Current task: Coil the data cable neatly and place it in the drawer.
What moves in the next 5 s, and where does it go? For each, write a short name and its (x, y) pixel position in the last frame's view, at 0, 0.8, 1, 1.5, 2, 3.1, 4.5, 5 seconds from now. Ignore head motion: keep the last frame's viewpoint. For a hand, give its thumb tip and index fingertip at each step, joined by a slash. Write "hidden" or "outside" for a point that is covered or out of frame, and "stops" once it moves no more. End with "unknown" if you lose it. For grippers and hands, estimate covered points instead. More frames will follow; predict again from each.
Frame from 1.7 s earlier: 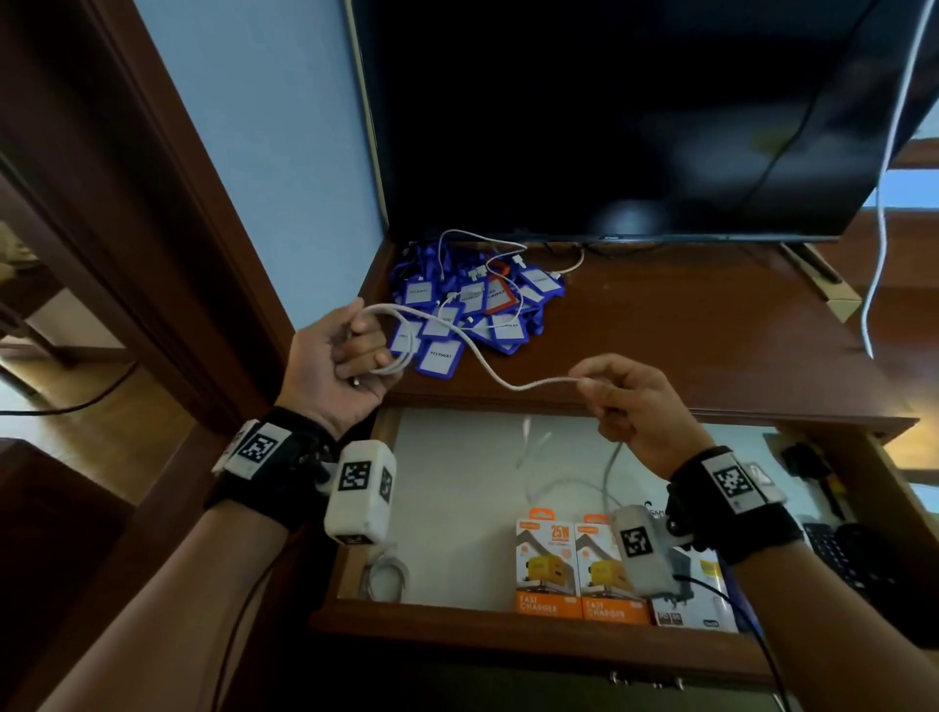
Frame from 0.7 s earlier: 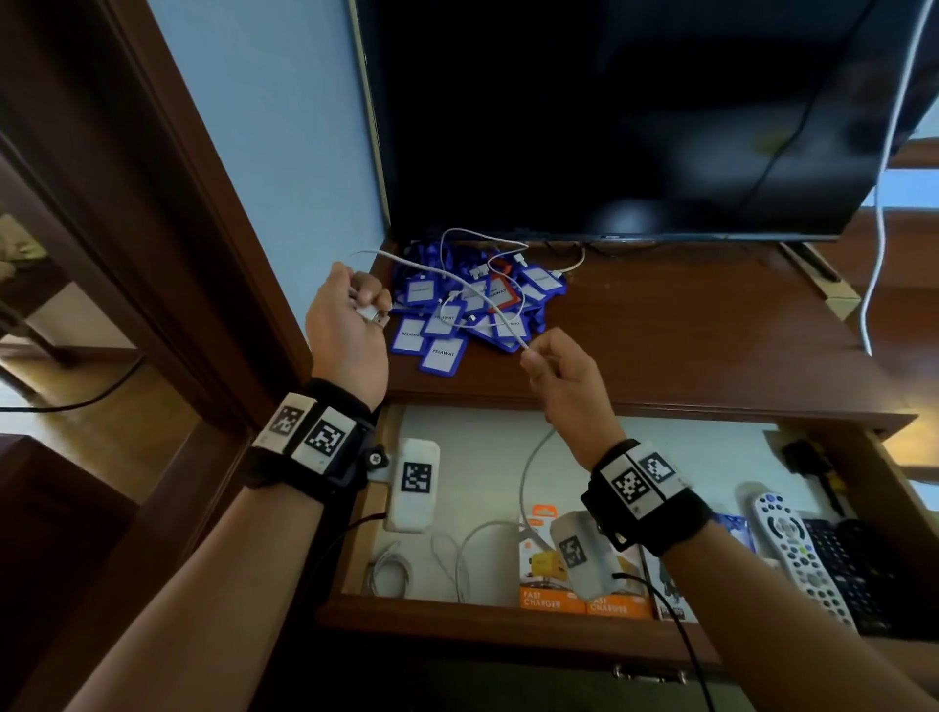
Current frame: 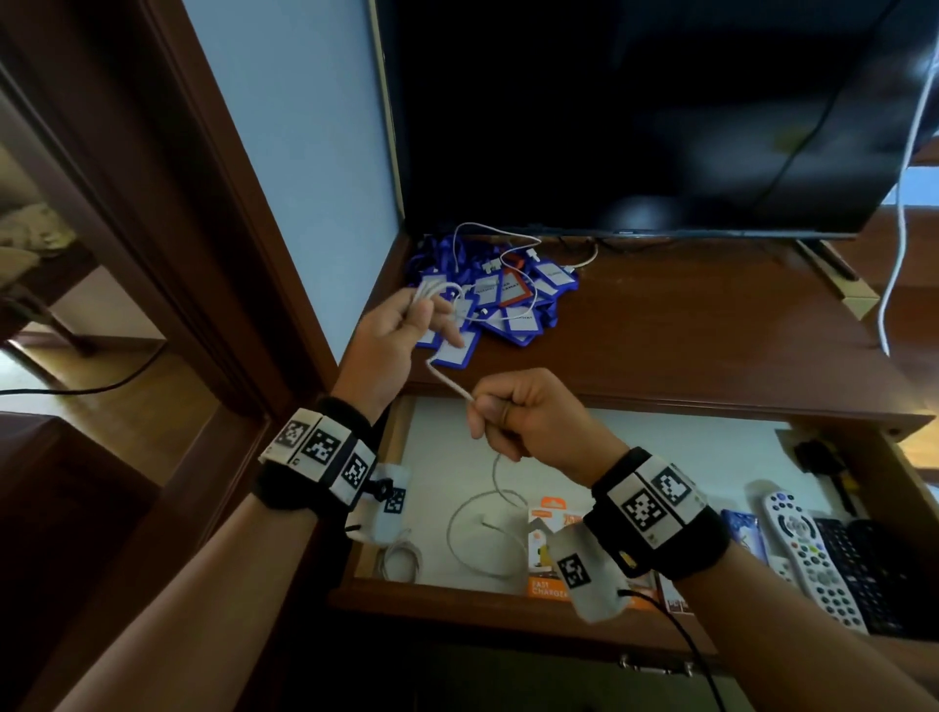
white data cable: (440, 367) (458, 364) (440, 326) (422, 316) (470, 350) (419, 313) (411, 322) (456, 370)
left hand: (425, 297)/(450, 313) (425, 326)/(427, 357) (394, 293)/(400, 316) (384, 273)/(416, 287) (460, 313)/(485, 361) (379, 282)/(413, 303) (383, 298)/(392, 323) (460, 344)/(474, 376)
right hand: (477, 396)/(477, 430) (505, 345)/(514, 371) (497, 389)/(512, 388) (448, 403)/(452, 408) (492, 336)/(485, 353) (478, 398)/(482, 402) (480, 401)/(483, 414) (472, 369)/(471, 391)

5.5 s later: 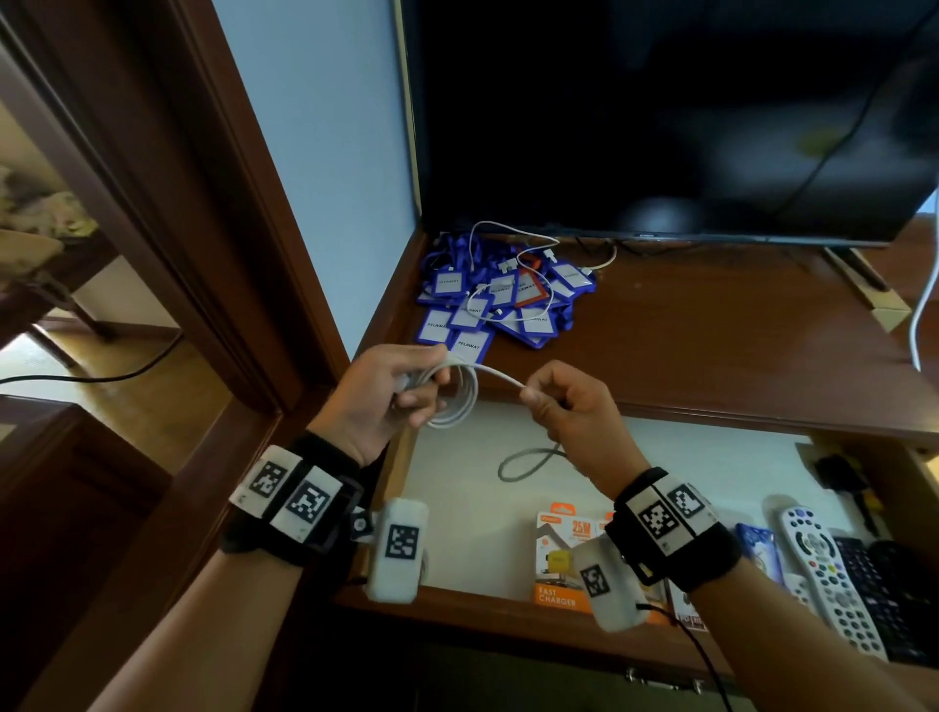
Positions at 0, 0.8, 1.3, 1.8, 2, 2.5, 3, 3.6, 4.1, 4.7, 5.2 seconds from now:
white data cable: (455, 393) (430, 336) (472, 406) (472, 440) (473, 431) (475, 432) (471, 470) (464, 484) (478, 444) (489, 440) (503, 422)
left hand: (447, 347)/(448, 381) (416, 312)/(439, 334) (478, 375)/(478, 414) (486, 393)/(484, 415) (482, 389)/(491, 379) (476, 440)/(481, 396) (466, 471)/(483, 435) (460, 478)/(483, 448) (467, 445)/(478, 405) (480, 438)/(484, 401) (497, 414)/(498, 377)
right hand: (520, 395)/(530, 403) (470, 428)/(484, 439) (477, 416)/(486, 378) (483, 432)/(484, 420) (486, 426)/(487, 420) (488, 429)/(490, 418) (498, 444)/(501, 439) (489, 457)/(481, 456) (503, 417)/(487, 429) (497, 440)/(502, 416) (513, 414)/(505, 400)

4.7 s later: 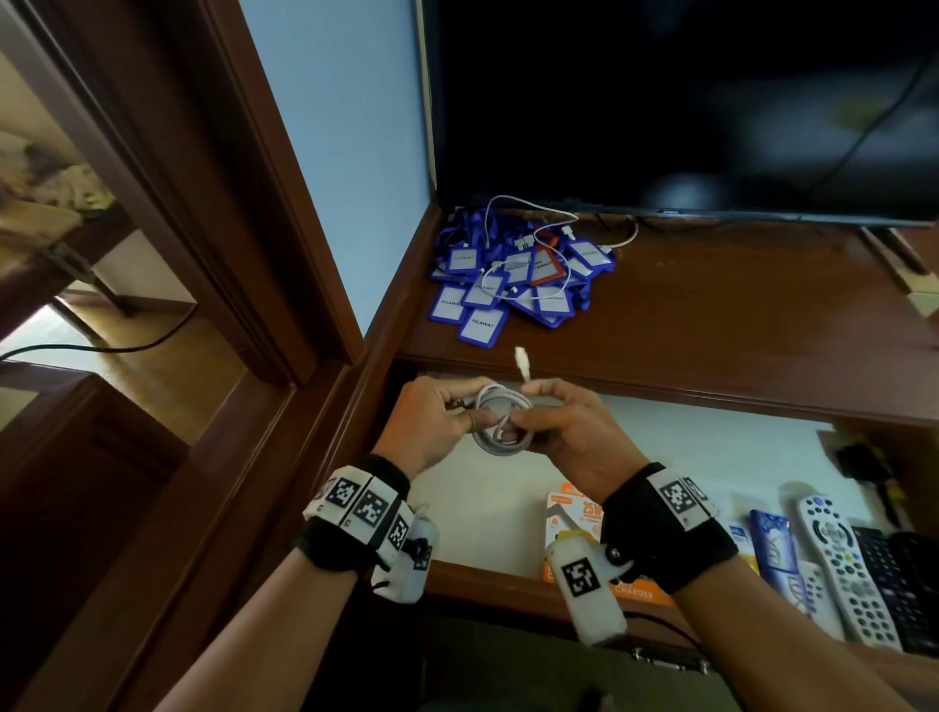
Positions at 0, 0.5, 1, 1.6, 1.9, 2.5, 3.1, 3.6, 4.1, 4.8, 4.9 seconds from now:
white data cable: (502, 418) (518, 399) (494, 388) (496, 381) (496, 390) (513, 397) (516, 409) (528, 395) (564, 387) (512, 417) (489, 435)
left hand: (493, 416)/(498, 379) (511, 392)/(513, 355) (487, 382)/(469, 348) (490, 385)/(488, 364) (495, 402)/(495, 398) (505, 405)/(505, 405) (504, 402)/(512, 401) (528, 400)/(526, 418) (553, 387)/(544, 391) (504, 418)/(501, 402) (482, 430)/(484, 418)
right hand: (511, 419)/(516, 394) (528, 391)/(519, 378) (547, 406)/(544, 419) (533, 403)/(525, 412) (522, 391)/(515, 404) (525, 419)/(515, 412) (530, 438)/(517, 429) (532, 398)/(526, 402) (565, 399)/(580, 399) (531, 410)/(535, 420) (528, 391)/(532, 402)

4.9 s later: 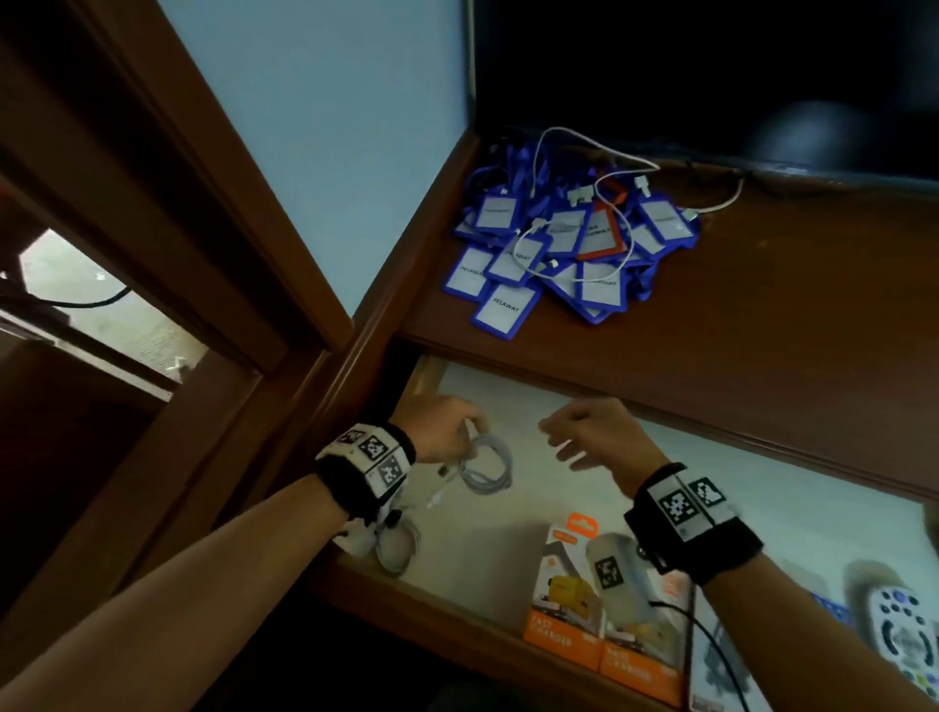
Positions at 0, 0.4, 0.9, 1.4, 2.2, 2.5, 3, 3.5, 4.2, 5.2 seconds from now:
white data cable: (484, 464) (449, 500) (438, 502) (431, 495) stops
white data cable: (602, 179) (602, 179) (594, 184) (631, 183) (905, 322) (909, 348) (861, 307) (845, 350) (796, 462) (697, 396)
left hand: (478, 453)/(485, 435) (452, 468)/(449, 464) (436, 461)/(434, 459) (489, 396)/(484, 395) (713, 285)/(695, 317) (786, 236)/(821, 285) (590, 180)/(604, 209) (789, 360)/(804, 413) (625, 381)/(671, 443) (669, 409)/(703, 476)
right hand: (540, 422)/(544, 433) (575, 310)/(577, 310) (579, 294)/(575, 283) (627, 238)/(624, 230) outside outside outside (828, 434)/outside (810, 491)/(839, 509) (760, 419)/(752, 449)

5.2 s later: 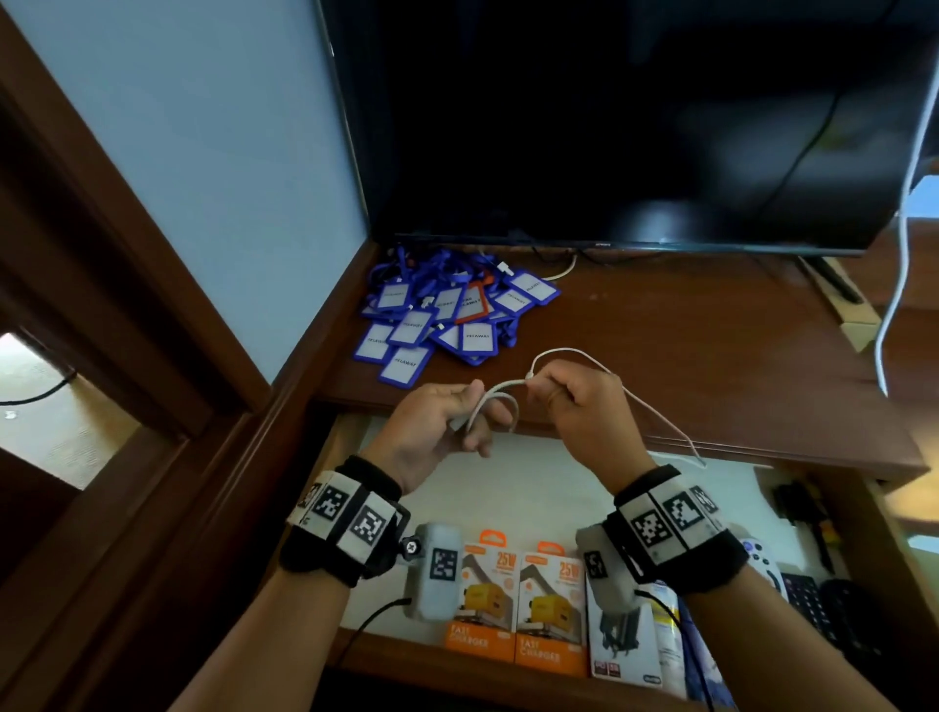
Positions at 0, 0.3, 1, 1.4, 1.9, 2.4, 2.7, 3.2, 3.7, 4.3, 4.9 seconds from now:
white data cable: (516, 385) (488, 387) (444, 374) (465, 388) (463, 377) (399, 315) (403, 343) (454, 398) (395, 358) (415, 382) (440, 440)
left hand: (477, 383)/(505, 422) (447, 367)/(449, 394) (379, 306)/(408, 314) (456, 344)/(483, 372) (435, 338)/(444, 373) (350, 294)/(361, 307) (371, 311)/(404, 325) (446, 367)/(470, 399) (357, 327)/(365, 348) (418, 371)/(432, 386) (440, 389)/(445, 419)
right hand: (532, 379)/(535, 401) (520, 396)/(537, 410) (486, 446)/(492, 454) (486, 403)/(486, 424) (510, 377)/(537, 381) (512, 382)/(526, 392) (454, 427)/(457, 445) (477, 372)/(476, 402) (512, 409)/(524, 415) (445, 441)/(451, 452) (440, 409)/(446, 406)

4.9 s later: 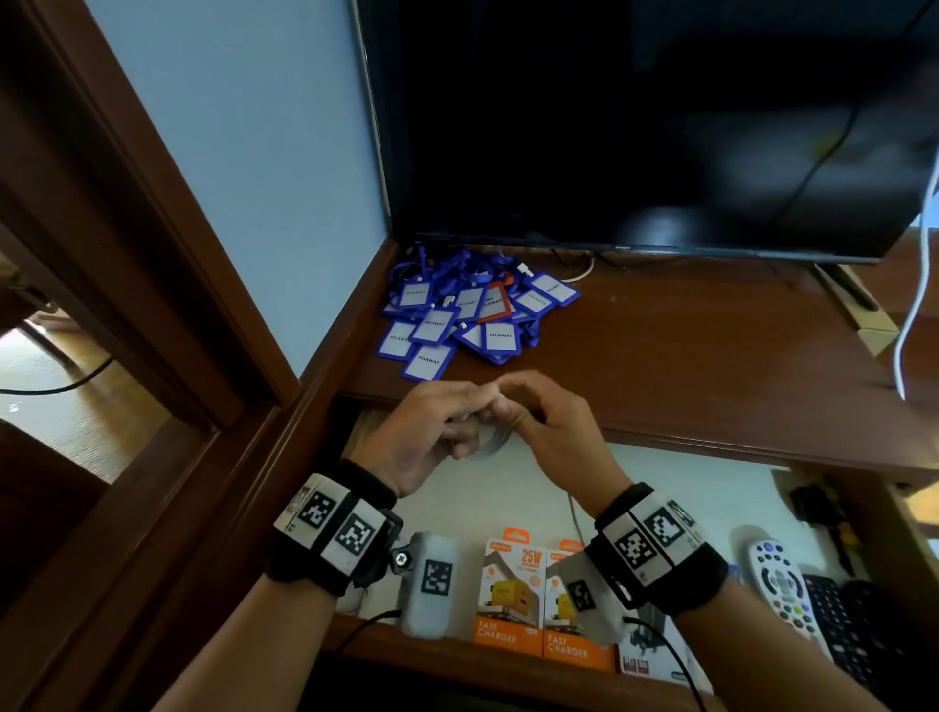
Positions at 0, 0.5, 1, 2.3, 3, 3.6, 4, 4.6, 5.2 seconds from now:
white data cable: (490, 433) (491, 425) (486, 453) (494, 440) (490, 447) (476, 448) (462, 446) (473, 442) (473, 440)
left hand: (493, 382)/(496, 412) (491, 395)/(496, 377) (476, 430)/(490, 426) (482, 426)/(485, 425) (483, 437)/(484, 447) (462, 435)/(469, 434) (438, 433)/(438, 433) (458, 434)/(470, 453) (455, 436)/(468, 439)
right hand: (489, 402)/(493, 400) (498, 406)/(502, 438) (517, 425)/(518, 425) (508, 452)/(499, 446) (497, 456)/(496, 460) (496, 480)/(482, 459) (516, 456)/(514, 470) (499, 457)/(485, 468) (485, 459)/(474, 465)

